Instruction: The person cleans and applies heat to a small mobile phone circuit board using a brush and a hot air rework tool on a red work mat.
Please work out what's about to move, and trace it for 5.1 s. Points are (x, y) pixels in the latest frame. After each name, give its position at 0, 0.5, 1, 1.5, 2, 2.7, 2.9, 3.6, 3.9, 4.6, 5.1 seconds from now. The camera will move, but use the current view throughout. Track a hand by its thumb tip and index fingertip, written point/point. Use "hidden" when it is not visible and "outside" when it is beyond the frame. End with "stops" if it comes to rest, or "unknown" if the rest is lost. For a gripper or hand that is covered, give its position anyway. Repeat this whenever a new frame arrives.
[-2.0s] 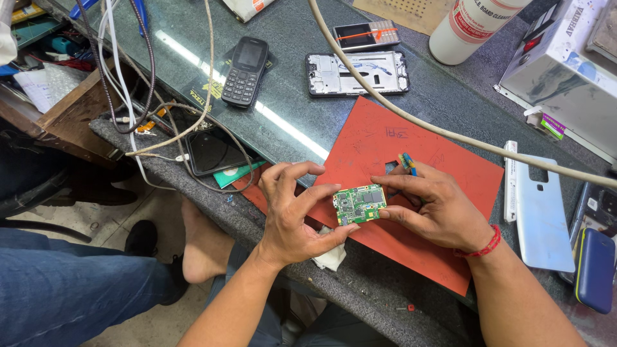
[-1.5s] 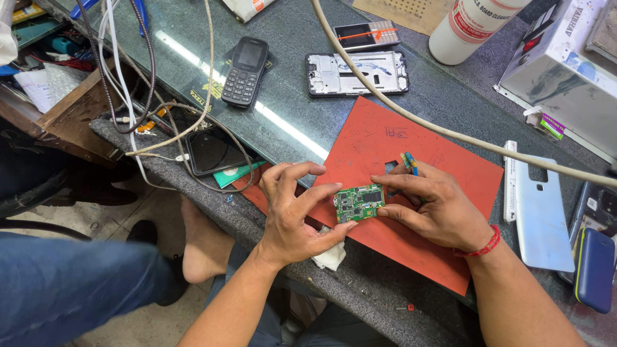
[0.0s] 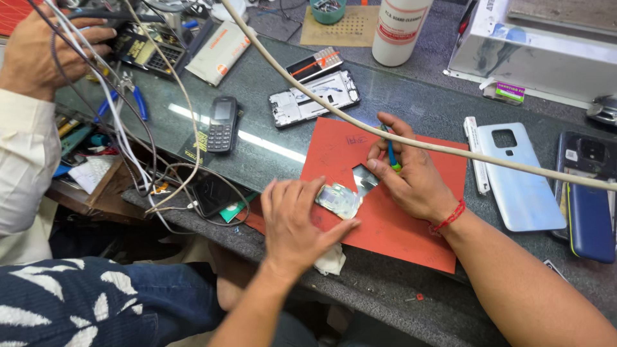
blue and green toothbrush: (391, 154) (386, 147) (365, 181) (347, 189) (347, 194) (338, 185) (335, 185) (336, 192) (341, 192) (357, 187) (379, 170)
left hand: (356, 223)/(321, 178) (331, 222)/(326, 191) (319, 117)/(314, 115) (324, 217)/(321, 188) (324, 216)/(319, 194) (317, 213)/(311, 191) (317, 213)/(310, 190) (319, 219)/(309, 197) (321, 220)/(311, 198) (164, 256)/(135, 264) (65, 321)/(155, 213)
right hand: (370, 164)/(379, 116) (382, 155)/(373, 140) (358, 189)/(343, 174) (362, 197)/(340, 187) (366, 207)/(340, 192) (357, 191)/(338, 182) (351, 191)/(332, 184) (357, 189)/(332, 187) (356, 191)/(334, 185) (361, 191)/(346, 179) (376, 174)/(369, 159)

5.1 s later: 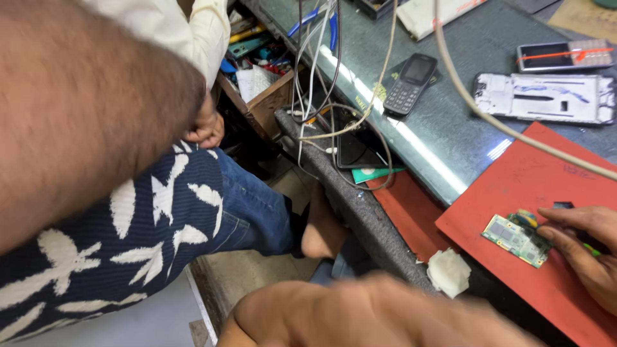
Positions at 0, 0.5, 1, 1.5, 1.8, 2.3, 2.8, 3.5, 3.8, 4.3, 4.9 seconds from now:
small green circuit board: (518, 240) (518, 240) (518, 240) (518, 240) (518, 240) (518, 240) (518, 240) (493, 231) (492, 230) (491, 230) (500, 237)
blue and green toothbrush: (554, 229) (550, 232) (545, 234) (544, 235) (542, 231) (545, 230) (542, 221) (538, 236) (537, 239) (543, 201) (525, 231)
left hand: (314, 256)/(413, 184) (290, 217)/(280, 160) (235, 174)/(188, 107) (181, 278)/(143, 166) (105, 249)/(94, 195) (370, 253)/(372, 224) (479, 258)/(465, 198) (476, 249)/(464, 217) (473, 249)/(464, 217) (470, 249)/(466, 216) (477, 249)/(476, 217)
right hand: (547, 231)/(548, 211) (539, 232)/(537, 210) (536, 236)/(533, 215) (534, 235)/(532, 213) (533, 234)/(531, 212) (536, 233)/(535, 215) (544, 224)/(538, 211) (517, 237)/(528, 208) (527, 242)/(524, 218) (556, 214)/(549, 196) (549, 250)/(524, 225)

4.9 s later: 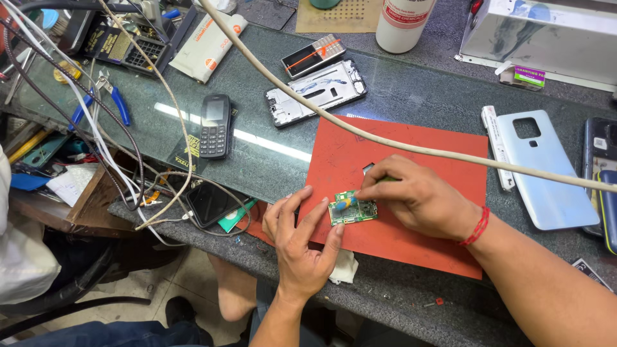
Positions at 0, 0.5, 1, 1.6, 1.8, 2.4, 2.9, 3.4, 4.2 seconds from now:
blue and green toothbrush: (364, 195) (362, 189) (372, 210) (373, 196) (368, 198) (365, 208) (369, 204) (371, 199) (374, 208)
left hand: (341, 229)/(328, 203) (342, 231)/(328, 208) (344, 230)/(329, 207) (329, 266)/(309, 242) (272, 304)/(246, 291) (252, 253)/(240, 234) (253, 274)/(218, 254) (254, 268)/(238, 258) (251, 258)/(241, 251)
right hand: (387, 199)/(360, 191) (382, 198)/(360, 193) (396, 205)/(378, 201) (403, 204)/(376, 197) (397, 207)/(370, 201) (399, 203)/(367, 201) (391, 211)/(372, 205) (392, 209)/(373, 204) (395, 207)/(379, 201)

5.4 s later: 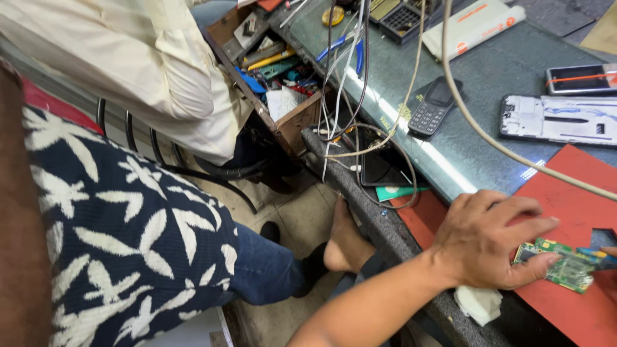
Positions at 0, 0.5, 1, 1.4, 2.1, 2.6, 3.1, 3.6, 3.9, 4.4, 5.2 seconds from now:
small green circuit board: (557, 265) (541, 259) (532, 249) (531, 250) (538, 250) (533, 251) (530, 248) (535, 256) (543, 257) (534, 251) (534, 250)
blue and green toothbrush: (600, 255) (590, 258) (581, 259) (580, 244) (554, 247) (552, 258) (548, 242) (552, 250) (558, 252) (537, 252) (546, 243)
left hand: (554, 257)/(544, 223) (525, 268)/(532, 241) (508, 256)/(514, 224) (505, 260)/(507, 231) (509, 255)/(517, 224) (502, 260)/(512, 232) (500, 256)/(510, 227) (500, 260)/(513, 230) (508, 265)/(520, 236) (501, 258)/(512, 229) (501, 257)/(511, 228)
right hand: (585, 263)/(577, 249) (605, 272)/(587, 251) (616, 277)/(594, 256) (602, 270)/(573, 248) (582, 271)/(555, 247) (588, 279)/(557, 255) (578, 264)/(548, 241) (578, 273)/(554, 247) (576, 274)/(552, 249) (570, 272)/(541, 247) (578, 267)/(548, 245)

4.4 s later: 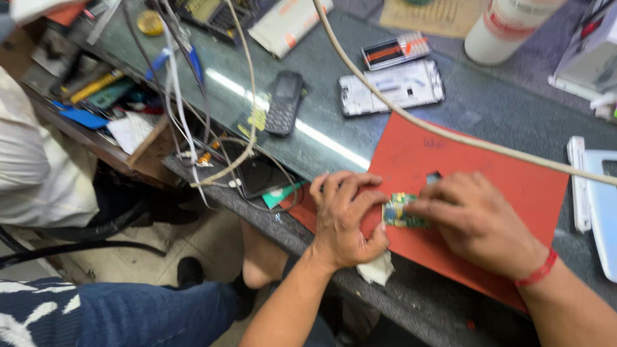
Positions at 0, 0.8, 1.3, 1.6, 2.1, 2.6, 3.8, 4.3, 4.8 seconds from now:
blue and green toothbrush: (407, 212) (410, 202) (413, 201) (422, 211) (413, 202) (421, 204) (409, 214) (414, 213) (408, 216)
right hand: (434, 219)/(408, 208) (437, 213)/(411, 204) (434, 209)/(412, 201) (440, 217)/(419, 207) (439, 211)/(418, 198) (447, 218)/(420, 205) (442, 218)/(408, 211) (438, 218)/(407, 212) (443, 222)/(408, 215)

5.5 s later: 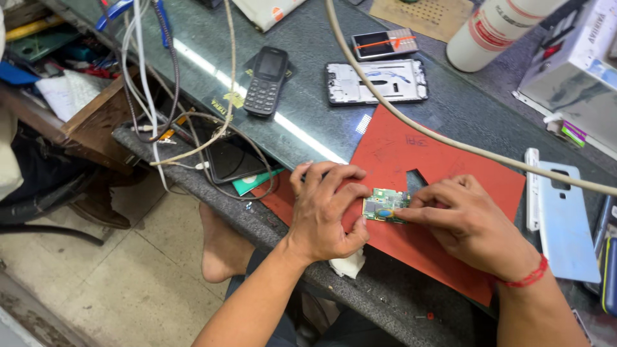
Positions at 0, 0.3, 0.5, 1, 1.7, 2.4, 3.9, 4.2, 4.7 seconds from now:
blue and green toothbrush: (398, 213) (392, 203) (390, 197) (400, 204) (386, 204) (395, 210) (386, 210) (386, 198) (436, 173)
right hand: (420, 223)/(388, 215) (413, 214)/(384, 207) (412, 209)/(383, 203) (424, 212)/(396, 203) (411, 218)/(384, 210) (418, 219)/(390, 212) (418, 223)/(388, 211) (416, 215)/(393, 201) (436, 181)/(428, 163)

